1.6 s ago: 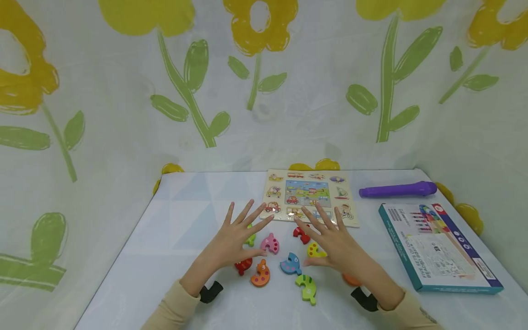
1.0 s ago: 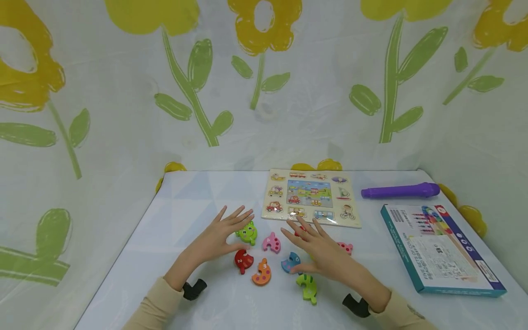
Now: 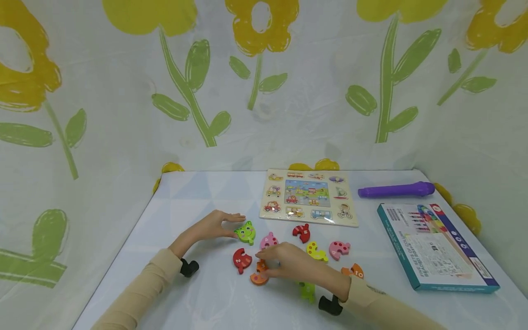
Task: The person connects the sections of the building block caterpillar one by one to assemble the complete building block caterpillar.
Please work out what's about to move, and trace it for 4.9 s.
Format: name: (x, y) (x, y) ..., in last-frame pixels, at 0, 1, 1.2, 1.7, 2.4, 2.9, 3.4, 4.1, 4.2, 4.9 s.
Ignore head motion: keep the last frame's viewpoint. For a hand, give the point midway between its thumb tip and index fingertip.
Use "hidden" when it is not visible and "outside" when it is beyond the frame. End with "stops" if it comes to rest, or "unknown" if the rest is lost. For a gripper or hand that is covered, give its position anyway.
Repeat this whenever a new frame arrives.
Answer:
right hand: (256, 268) (240, 264) (238, 264) (240, 267) (244, 272) (240, 276) (240, 273) (243, 265) (243, 264) (243, 253)

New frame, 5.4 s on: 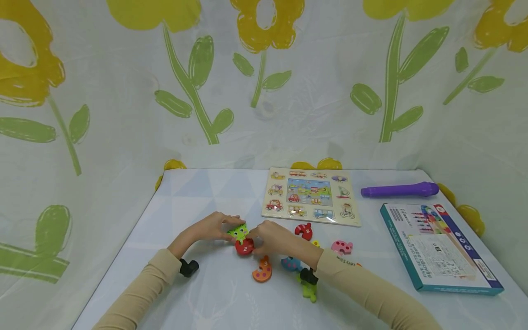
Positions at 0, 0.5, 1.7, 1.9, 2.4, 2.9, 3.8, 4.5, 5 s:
right hand: (246, 249) (248, 246) (246, 251) (247, 251) (251, 253) (257, 262) (261, 271) stops

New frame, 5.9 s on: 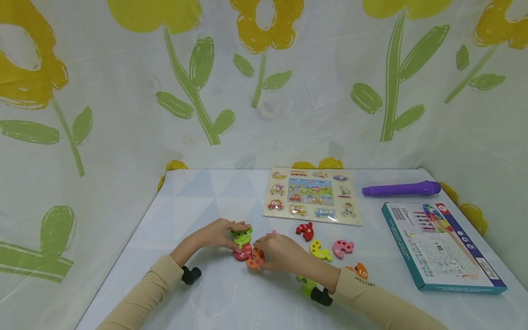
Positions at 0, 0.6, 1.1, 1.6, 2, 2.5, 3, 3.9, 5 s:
right hand: (253, 259) (252, 259) (251, 259) (250, 260) (252, 260) (257, 257) (265, 249) (273, 244) (271, 244)

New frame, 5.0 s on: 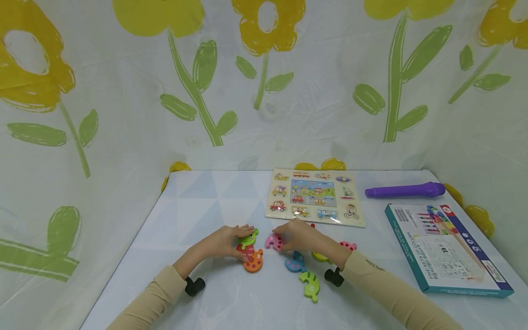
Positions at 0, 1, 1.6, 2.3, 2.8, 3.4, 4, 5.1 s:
pink dotted caterpillar block: (275, 241) (269, 243) (263, 246) (264, 249) stops
right hand: (273, 245) (268, 245) (262, 247) (264, 251) (266, 251) (266, 249) (269, 250) (296, 270)

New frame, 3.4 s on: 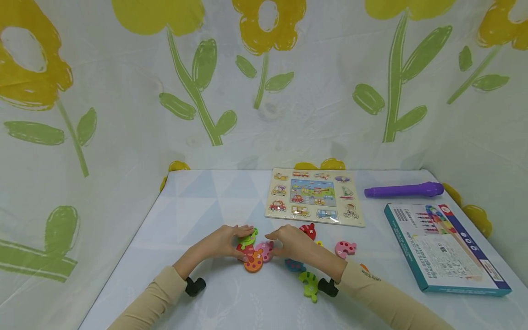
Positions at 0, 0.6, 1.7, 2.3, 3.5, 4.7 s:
green striped caterpillar block: (309, 285) (309, 285) (309, 285) (310, 285) (308, 274) (283, 253)
right hand: (265, 249) (269, 250) (296, 270) (307, 290) (303, 280) (282, 257)

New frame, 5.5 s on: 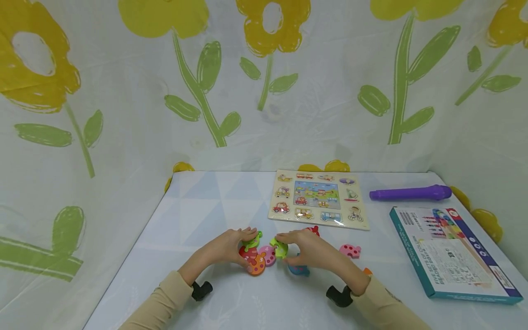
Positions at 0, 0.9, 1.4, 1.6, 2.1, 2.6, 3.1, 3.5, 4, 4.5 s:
right hand: (278, 253) (275, 252) (276, 252) (275, 252) (278, 250) (286, 257) (293, 264) (298, 268) stops

